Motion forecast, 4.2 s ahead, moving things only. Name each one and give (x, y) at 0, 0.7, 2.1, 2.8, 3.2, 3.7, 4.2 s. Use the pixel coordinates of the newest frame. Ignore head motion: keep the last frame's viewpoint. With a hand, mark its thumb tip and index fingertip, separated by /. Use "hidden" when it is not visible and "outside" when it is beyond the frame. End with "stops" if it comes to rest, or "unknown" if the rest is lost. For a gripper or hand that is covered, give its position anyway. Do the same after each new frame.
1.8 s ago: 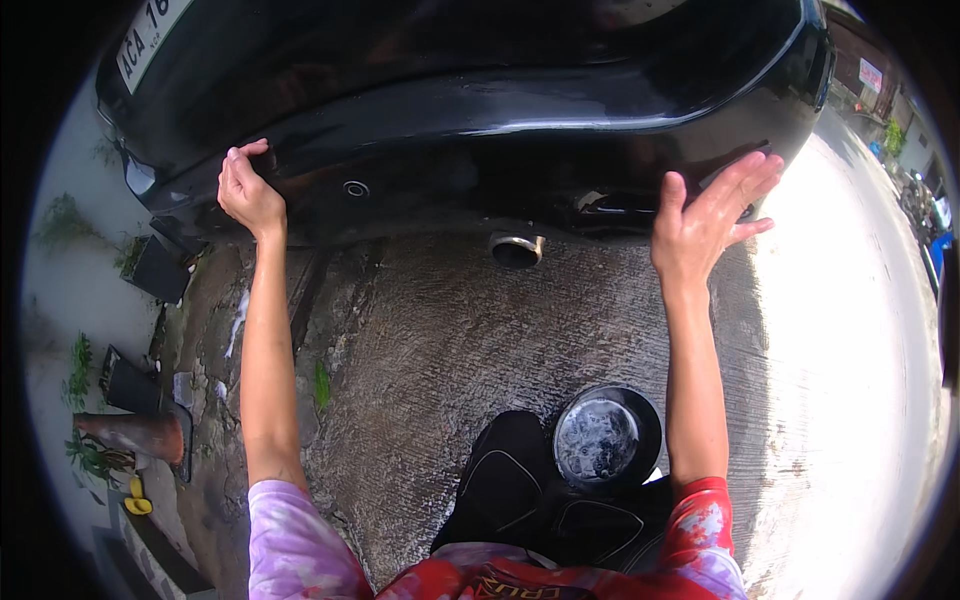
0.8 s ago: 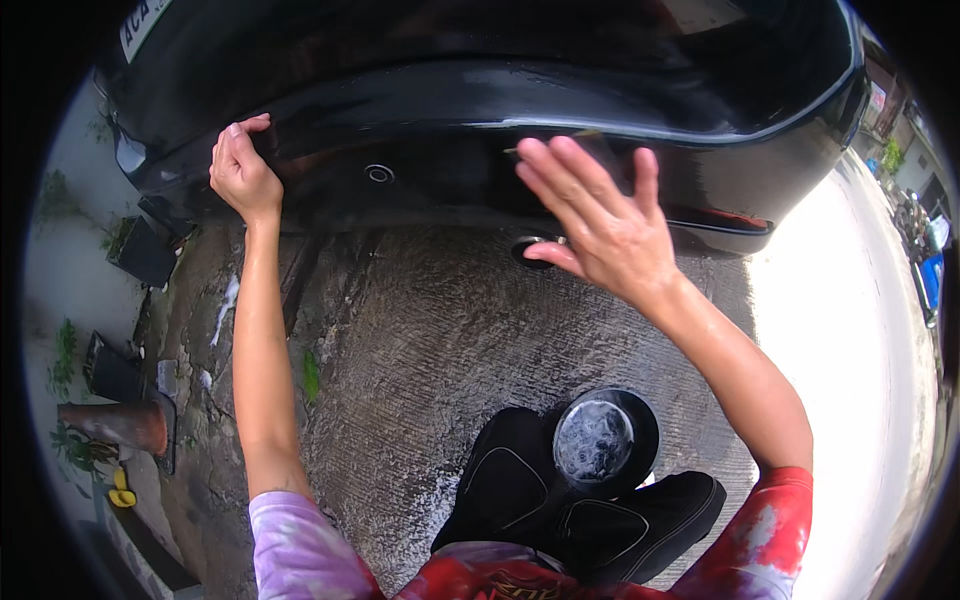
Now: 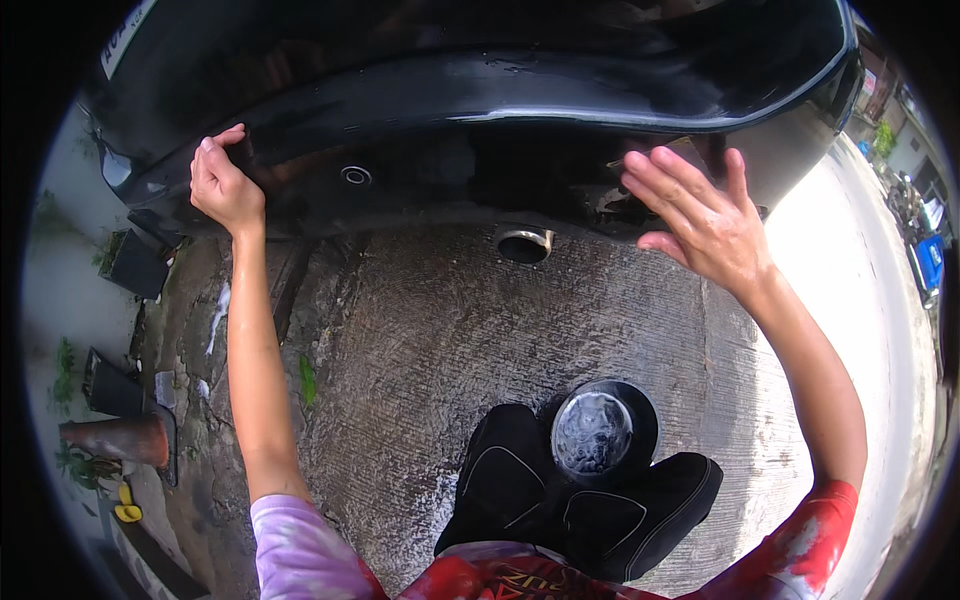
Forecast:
dark gray folded sandpaper with yellow backing: (670, 165) (512, 114) (707, 140) (607, 152) (420, 195) (536, 185) (605, 225)
left hand: (206, 140)/(237, 131) (222, 146)/(250, 137) (224, 149)/(247, 135) (212, 153)/(236, 139) (230, 146)/(252, 135) (229, 143)/(252, 131) (221, 146)/(245, 130)
right hand: (638, 240)/(611, 173) (455, 229)/(444, 126) (603, 167)/(709, 121) (491, 211)/(587, 130) (392, 280)/(392, 188) (537, 270)/(506, 200) (555, 274)/(584, 215)

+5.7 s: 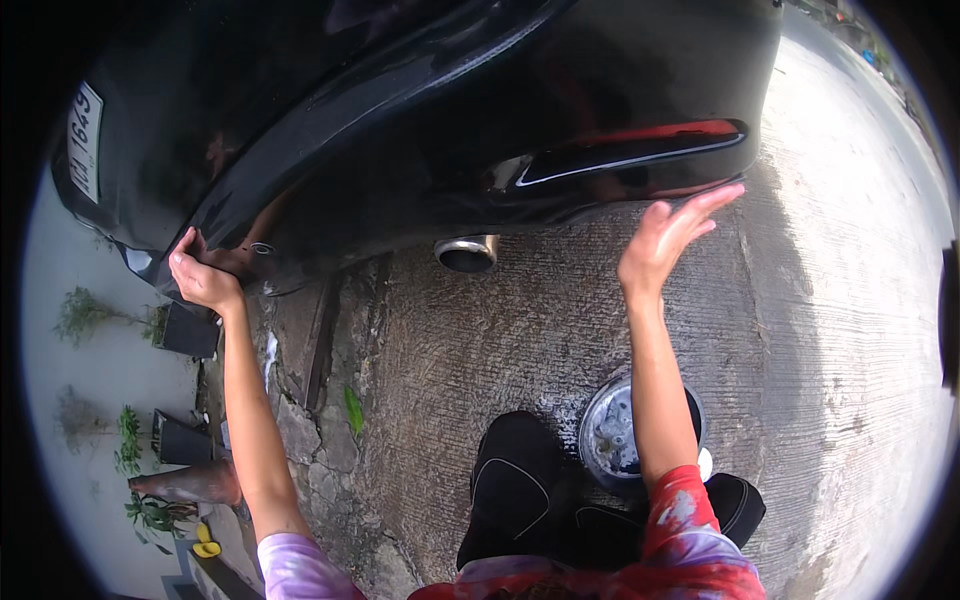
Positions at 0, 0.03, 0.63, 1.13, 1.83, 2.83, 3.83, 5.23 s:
dark gray folded sandpaper with yellow backing: (693, 193) (687, 193) (563, 194) (611, 182) (578, 212) (650, 372) (663, 412) (625, 411)
dark wet cloth: hidden hidden (658, 436) (658, 436) (658, 436) (658, 436) (646, 430) (299, 210)
left hand: (179, 253)/(194, 229) (175, 256)/(190, 231) (193, 227)/(208, 214) unknown
right hand: (639, 211)/(703, 177) (712, 185)/(757, 177) (460, 273)/(544, 188) (525, 239)/(602, 167) (515, 251)/(593, 205) (659, 351)/(647, 347) (658, 412)/(667, 403) (634, 406)/(634, 399)

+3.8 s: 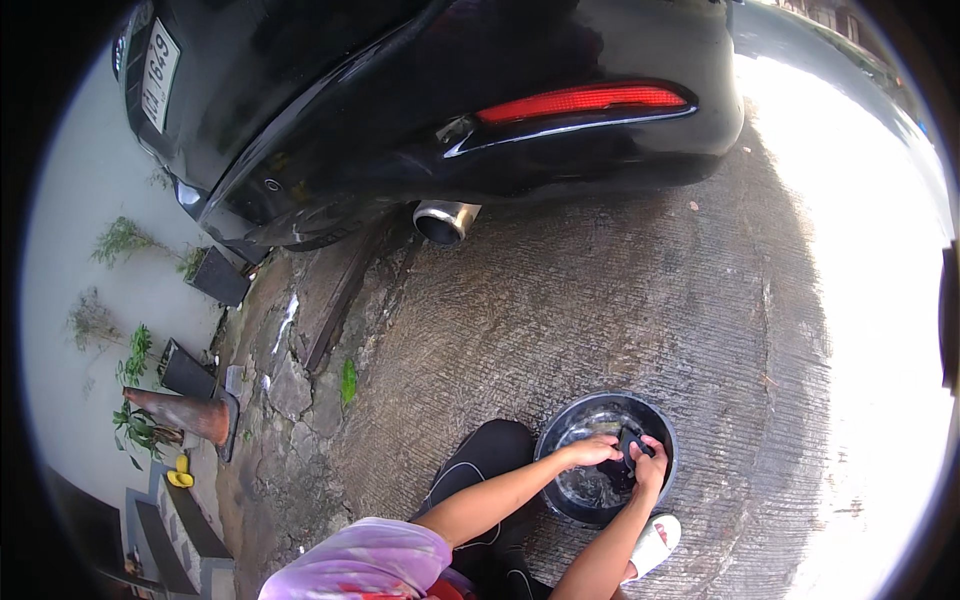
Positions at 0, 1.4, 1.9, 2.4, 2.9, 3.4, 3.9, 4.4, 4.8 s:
dark gray folded sandpaper with yellow backing: (636, 446) (600, 439) (605, 424) (600, 445) (654, 365) (559, 180) (713, 160) (641, 170) (656, 175)
dark wet cloth: (615, 462) (291, 161) (498, 184) (648, 422) (586, 458) stops
left hand: (622, 458)/(618, 444) (306, 182)/(284, 150) (479, 226)/(493, 198) (620, 415)/(646, 406) (596, 73)/(672, 45) unknown
right hand: (630, 445)/(643, 437) (610, 436)/(612, 430) (600, 421)/(605, 413) (609, 438)/(612, 435) (665, 361)/(671, 345) (462, 201)/(561, 167) (691, 145)/(726, 155) (545, 160)/(657, 165) (565, 162)/(667, 171)

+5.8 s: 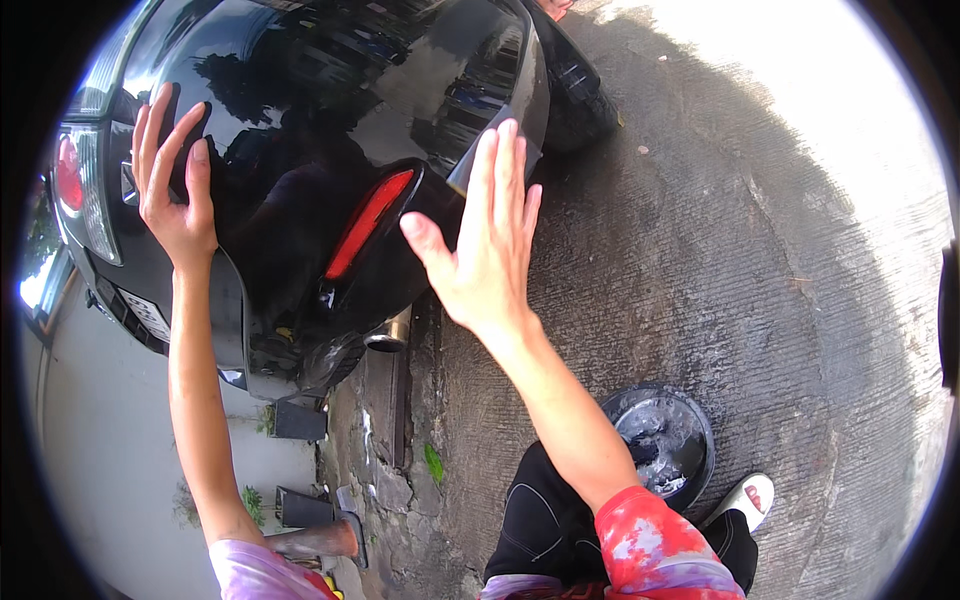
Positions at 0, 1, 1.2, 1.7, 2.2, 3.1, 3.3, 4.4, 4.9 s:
dark gray folded sandpaper with yellow backing: (480, 156) (506, 198) (519, 175) (504, 164) (403, 307) (456, 219) (481, 207) (512, 191) (529, 114)
left hand: (197, 139)/(200, 100) (194, 134)/(200, 98) (194, 143)/(199, 107) (182, 143)/(192, 99) (185, 126)/(189, 89) (180, 143)/(196, 95) (182, 144)/(195, 101) (171, 155)/(177, 128) (174, 156)/(178, 125)
right hand: (397, 223)/(495, 134) (437, 238)/(530, 176) (449, 204)/(542, 151) (433, 200)/(532, 141) (351, 344)/(425, 274) (387, 276)/(478, 190) (399, 268)/(502, 186) (439, 260)/(521, 176) (507, 125)/(542, 96)

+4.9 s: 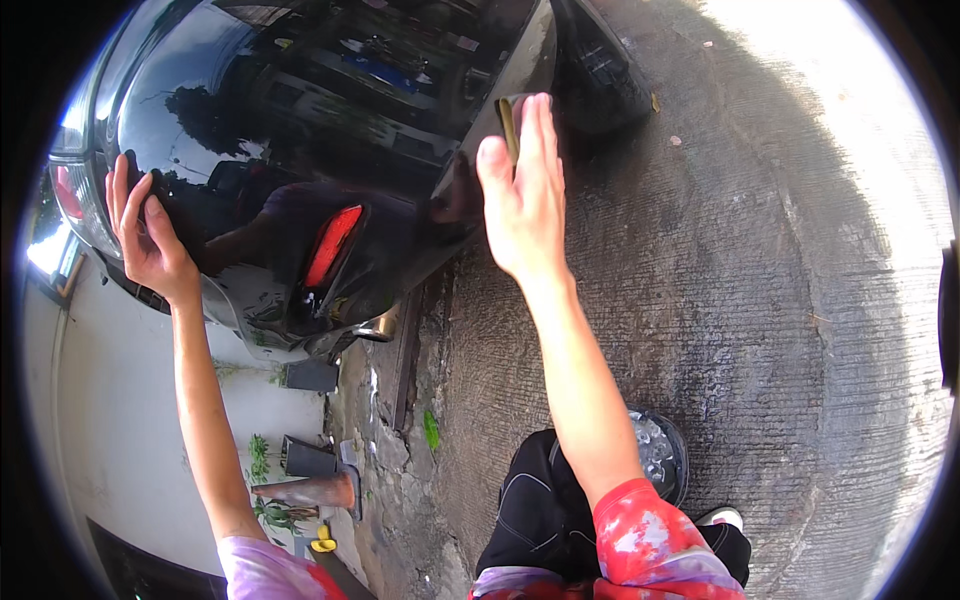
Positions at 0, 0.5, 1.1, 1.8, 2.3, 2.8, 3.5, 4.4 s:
dark gray folded sandpaper with yellow backing: (513, 124) (517, 145) (531, 96) (537, 87) (469, 189) (510, 139) (433, 349) hidden
left hand: (149, 195)/(148, 166) (153, 179)/(156, 153) (151, 181)/(154, 158) (145, 190)/(139, 174) (147, 184)/(143, 165) (149, 184)/(146, 157) (415, 366)/(418, 348) (620, 412)/(619, 422)
right hand: (474, 146)/(538, 97) (469, 171)/(547, 109) (496, 111)/(563, 77) (478, 117)/(550, 72) (388, 259)/(496, 166) (482, 156)/(523, 125) (436, 335)/(429, 282) (682, 429)/(662, 427)

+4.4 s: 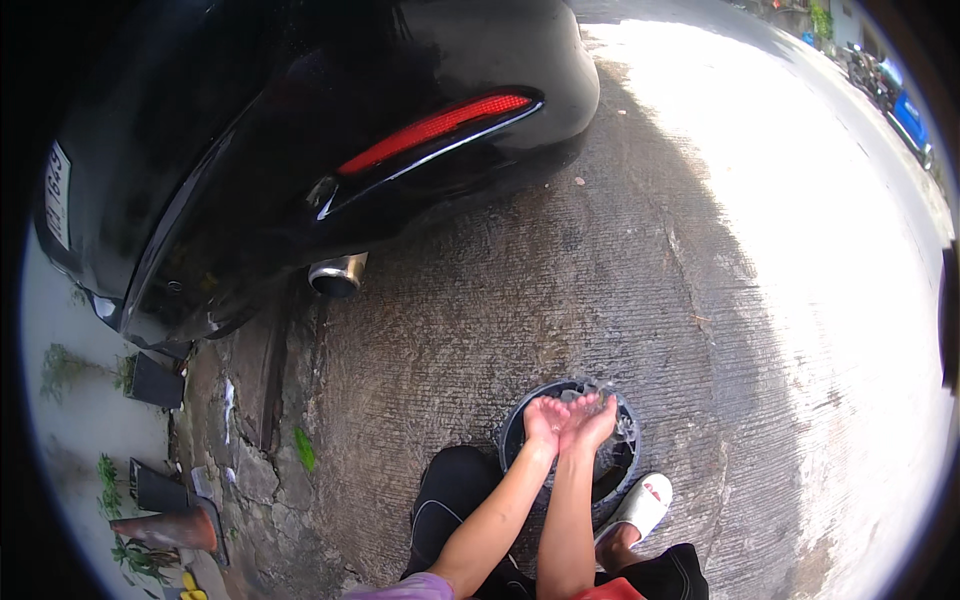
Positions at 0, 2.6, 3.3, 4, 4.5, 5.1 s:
dark gray folded sandpaper with yellow backing: hidden (535, 397) (463, 177) (488, 149) (334, 232) (592, 105)
left hand: (542, 395)/(545, 402) (395, 241)/(460, 208) outside outside outside outside
right hand: (614, 395)/(595, 396) (529, 406)/(537, 398) (390, 197)/(494, 152) (384, 178)/(510, 136) (277, 296)/(335, 217) (553, 92)/(610, 102)

